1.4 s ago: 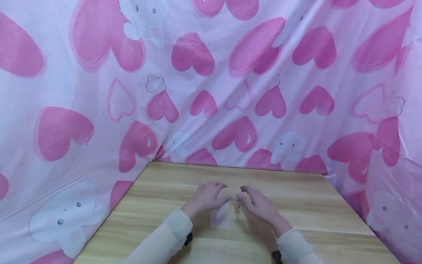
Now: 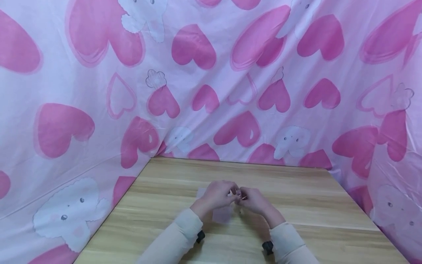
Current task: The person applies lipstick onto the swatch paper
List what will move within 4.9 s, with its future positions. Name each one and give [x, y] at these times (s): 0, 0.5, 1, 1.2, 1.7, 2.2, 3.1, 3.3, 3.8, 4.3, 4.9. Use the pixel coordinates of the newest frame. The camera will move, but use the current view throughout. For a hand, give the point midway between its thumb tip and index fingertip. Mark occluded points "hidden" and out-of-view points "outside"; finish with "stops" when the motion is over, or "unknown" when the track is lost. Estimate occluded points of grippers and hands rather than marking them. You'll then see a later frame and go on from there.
clear lipstick cap: [237, 192] [237, 192] [237, 191] [237, 191] [236, 187] [234, 180] [234, 178] [233, 177] [231, 174] [230, 177] [228, 179]
left hand: [240, 196] [239, 197] [239, 197] [239, 196] [240, 191] [236, 184] [236, 182] [235, 180] [234, 176] [232, 180] [230, 180]

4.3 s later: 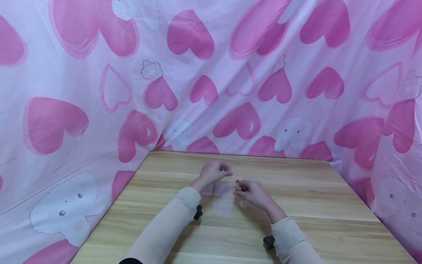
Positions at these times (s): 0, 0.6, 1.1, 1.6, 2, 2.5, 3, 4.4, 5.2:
red lipstick tube: [238, 186] [238, 186] [238, 186] [238, 186] [238, 186] [238, 185] [238, 184] [238, 179] [237, 177]
left hand: [232, 174] [230, 174] [230, 176] [229, 178] [229, 178] [226, 175] [223, 174] [239, 176] [241, 175]
right hand: [237, 194] [238, 195] [237, 194] [237, 194] [237, 194] [236, 193] [236, 192] [234, 185] [234, 182]

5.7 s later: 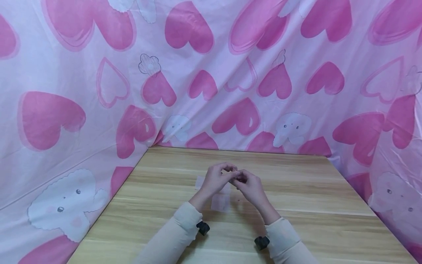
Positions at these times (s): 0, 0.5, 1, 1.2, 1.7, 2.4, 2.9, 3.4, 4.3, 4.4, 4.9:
red lipstick tube: [235, 174] [235, 174] [235, 174] [235, 174] [234, 175] [233, 172] [233, 173] [232, 174] [227, 177] [226, 176] [221, 172]
left hand: [239, 171] [239, 171] [237, 171] [237, 170] [237, 171] [235, 171] [220, 169] [204, 180] [202, 184] stops
right hand: [232, 179] [232, 179] [232, 179] [231, 179] [230, 179] [229, 179] [231, 179] [231, 180] [227, 182] [226, 181] [222, 176]

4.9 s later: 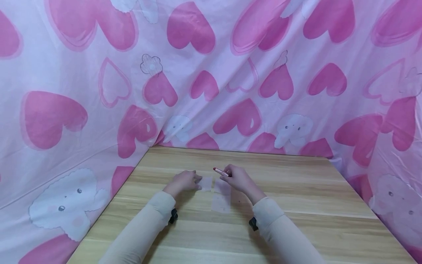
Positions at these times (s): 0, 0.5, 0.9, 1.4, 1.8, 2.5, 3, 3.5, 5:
red lipstick tube: [222, 172] [216, 174] [212, 175] [212, 178] [211, 178] [209, 180] [208, 181] [207, 182] [216, 180]
right hand: [223, 177] [216, 177] [213, 179] [211, 181] [210, 181] [208, 182] [207, 184] [207, 186] [215, 183]

